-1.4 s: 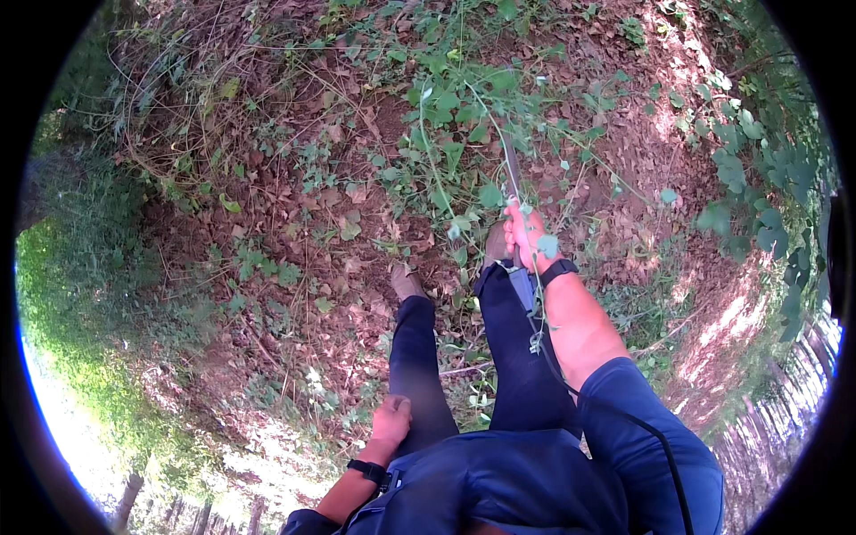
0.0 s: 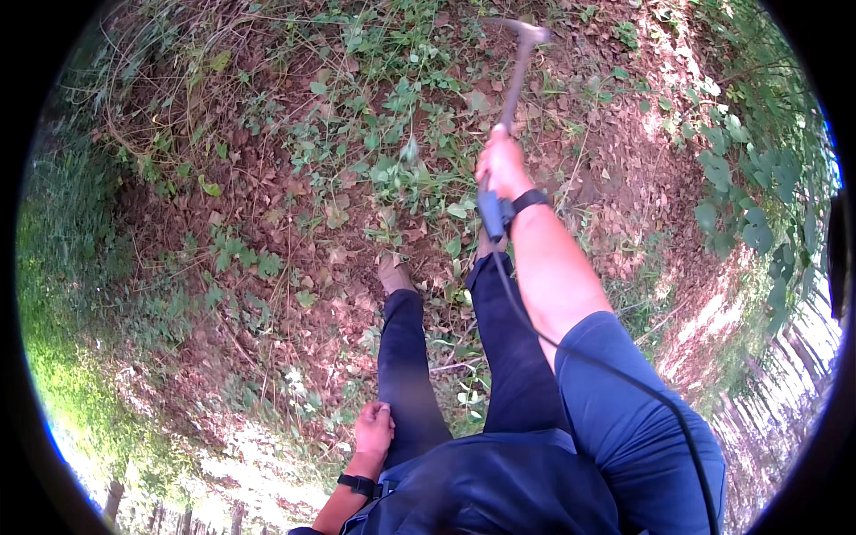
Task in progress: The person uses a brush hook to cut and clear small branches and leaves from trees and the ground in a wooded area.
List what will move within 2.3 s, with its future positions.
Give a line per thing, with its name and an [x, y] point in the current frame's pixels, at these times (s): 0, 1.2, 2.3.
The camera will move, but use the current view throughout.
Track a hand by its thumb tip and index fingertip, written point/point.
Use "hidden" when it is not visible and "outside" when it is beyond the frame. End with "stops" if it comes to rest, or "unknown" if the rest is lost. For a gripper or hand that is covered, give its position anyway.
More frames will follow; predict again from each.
brush hook with wooden handle: [516, 83] [329, 82] [672, 298]
left hand: [387, 406]/[390, 409] [393, 401]/[397, 403] [417, 391]/[418, 390]
right hand: [502, 125]/[490, 143] [422, 119]/[437, 107] [659, 377]/[662, 377]

